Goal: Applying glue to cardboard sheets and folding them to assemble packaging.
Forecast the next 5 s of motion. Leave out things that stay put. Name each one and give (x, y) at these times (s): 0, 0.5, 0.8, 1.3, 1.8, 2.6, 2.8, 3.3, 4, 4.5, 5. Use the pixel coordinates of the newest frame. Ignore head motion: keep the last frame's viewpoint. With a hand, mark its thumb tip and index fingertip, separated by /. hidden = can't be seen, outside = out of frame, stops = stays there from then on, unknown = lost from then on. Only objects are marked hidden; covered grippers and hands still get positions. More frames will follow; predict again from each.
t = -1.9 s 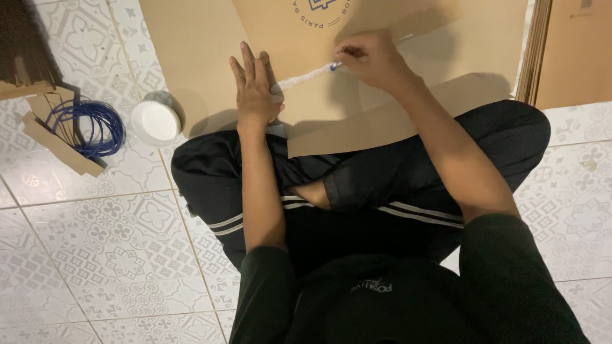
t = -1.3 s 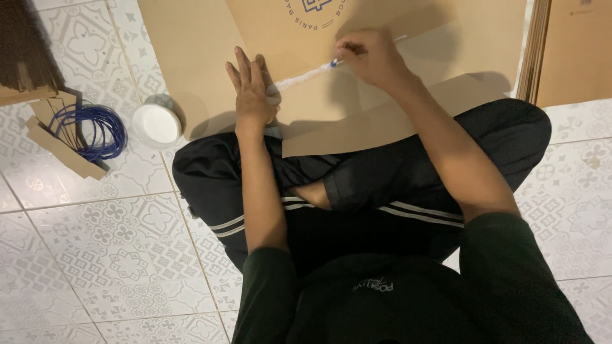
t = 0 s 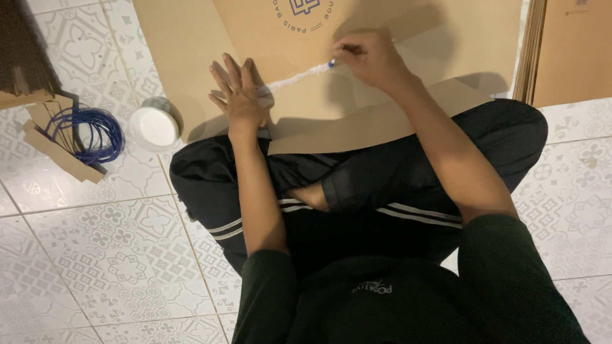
thin blue-tipped glue brush: (347, 57) (351, 53) (348, 51) (352, 53) (355, 54) (361, 50) (364, 44) (367, 41) (366, 47) (373, 44) (375, 41)
left hand: (251, 120)/(247, 62) (261, 111)/(242, 63) (307, 111)/(265, 47) (297, 109)/(272, 49) (290, 112)/(265, 51) (287, 113)/(263, 52) stops
right hand: (336, 55)/(336, 49) (340, 47)/(338, 42) (338, 45)/(337, 42) (343, 48)/(341, 42) (345, 47)/(344, 41) (350, 45)/(349, 40) (353, 36)/(353, 32) (358, 36)/(357, 31) (357, 42)/(357, 34) (368, 36)/(365, 30) (371, 35)/(368, 28)

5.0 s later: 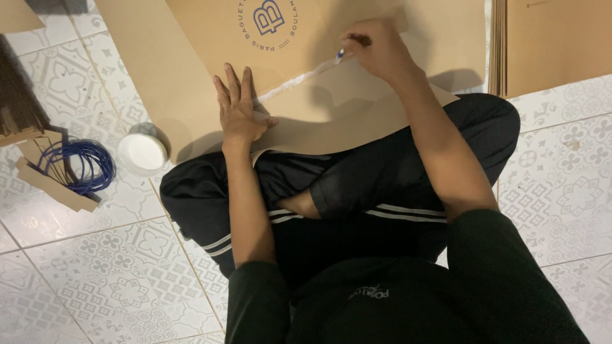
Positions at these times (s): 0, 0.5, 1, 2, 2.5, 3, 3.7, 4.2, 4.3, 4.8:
thin blue-tipped glue brush: (350, 50) (353, 51) (355, 50) (365, 38) (370, 36) (374, 31) (300, 65) (142, 120) (126, 129) (118, 133)
left hand: (273, 125)/(245, 70) (272, 127)/(245, 70) (272, 127)/(245, 70) (273, 127)/(244, 72) (273, 127)/(244, 72) (273, 126)/(245, 71) (178, 149)/(121, 136) (154, 139)/(145, 136) (152, 144)/(143, 138) (134, 152)/(130, 146)
right hand: (346, 44)/(343, 38) (348, 46)/(346, 41) (348, 46)/(347, 38) (362, 31)/(359, 25) (367, 30)/(365, 24) (370, 23)/(369, 19) (302, 55)/(301, 51) (141, 119)/(135, 113) (125, 132)/(120, 126) (118, 138)/(116, 137)

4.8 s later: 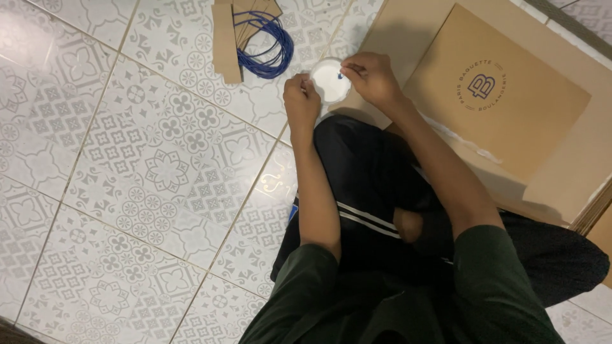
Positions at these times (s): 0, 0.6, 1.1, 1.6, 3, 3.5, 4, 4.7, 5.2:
thin blue-tipped glue brush: (349, 69) (356, 60) (350, 58) (465, 61) (558, 128) (540, 132) (536, 132) (537, 135) (540, 138)
left hand: (308, 85)/(309, 78) (305, 85)/(305, 76) (304, 84)/(297, 70) (410, 90)/(413, 80) (501, 120)/(496, 87) (468, 158)/(496, 109) (469, 159)/(489, 111) (469, 161)/(485, 112) (466, 162)/(483, 113)
right hand: (343, 71)/(343, 69) (367, 51)/(368, 45) (358, 47)/(359, 43) (494, 51)/(487, 54) (573, 128)/(573, 127) (549, 128)/(551, 127) (543, 128)/(546, 127) (547, 130)/(550, 130) (549, 138)/(552, 135)

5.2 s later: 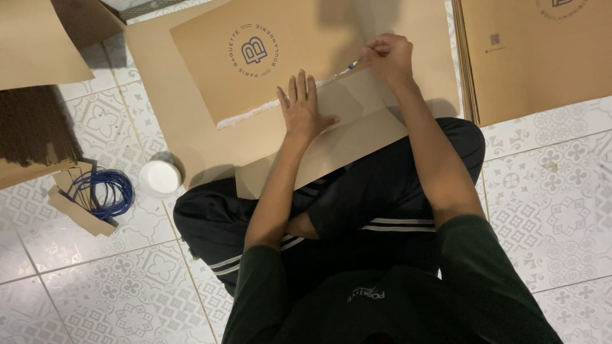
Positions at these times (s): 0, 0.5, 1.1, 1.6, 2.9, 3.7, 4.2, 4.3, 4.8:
thin blue-tipped glue brush: (361, 60) (366, 61) (374, 59) (370, 58) (372, 61) (371, 59) stops
right hand: (368, 53)/(367, 49) (375, 53)/(374, 48) (377, 54)/(373, 47) (375, 50)/(373, 41) (376, 54)/(371, 50) (374, 51)/(371, 47) (378, 47)/(375, 49) (376, 53)/(372, 50) (378, 48)/(372, 45)

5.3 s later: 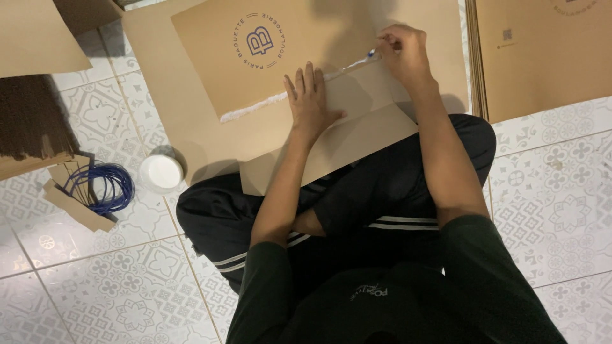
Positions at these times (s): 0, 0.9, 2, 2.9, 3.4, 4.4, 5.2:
thin blue-tipped glue brush: (379, 48) (371, 52) (352, 62) (380, 50) (370, 43) (167, 155) (167, 155)
brown cardboard sheet with blue logo: (299, 86) (299, 86) (299, 86) (299, 86) (299, 86) (299, 86) (279, 69)
left hand: (345, 115)/(316, 70) (346, 115)/(317, 71) (345, 115)/(317, 71) (345, 113)/(317, 70) (260, 93)/(229, 68) (223, 205)/(205, 179) (272, 109)/(251, 83)
right hand: (380, 44)/(380, 35) (370, 47)/(369, 39) (351, 59)/(350, 52) (383, 42)/(382, 40) (379, 34)/(379, 28) (209, 117)/(207, 114) (304, 134)/(274, 87)

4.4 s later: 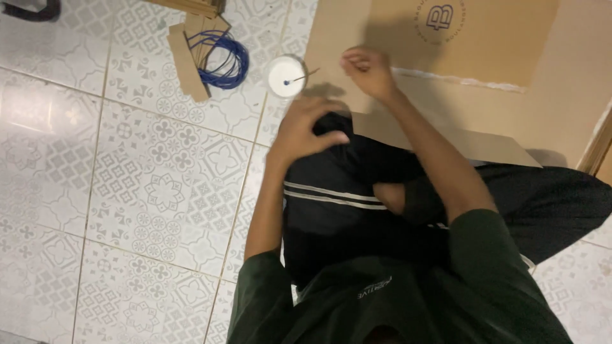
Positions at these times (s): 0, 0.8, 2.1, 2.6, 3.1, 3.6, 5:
brown cardboard sheet with blue logo: (457, 75) (443, 56) (444, 45) (432, 46) stops
left hand: (347, 143)/(344, 111) (406, 87)/(406, 55) (348, 111)/(366, 59) (383, 113)/(392, 78) (372, 122)/(392, 69) (373, 121)/(393, 68) (369, 121)/(376, 68)
right hand: (344, 64)/(344, 60) (413, 125)/(418, 71) (392, 79)/(395, 45) outside (458, 2)/outside (488, 3)/outside (438, 35)/outside

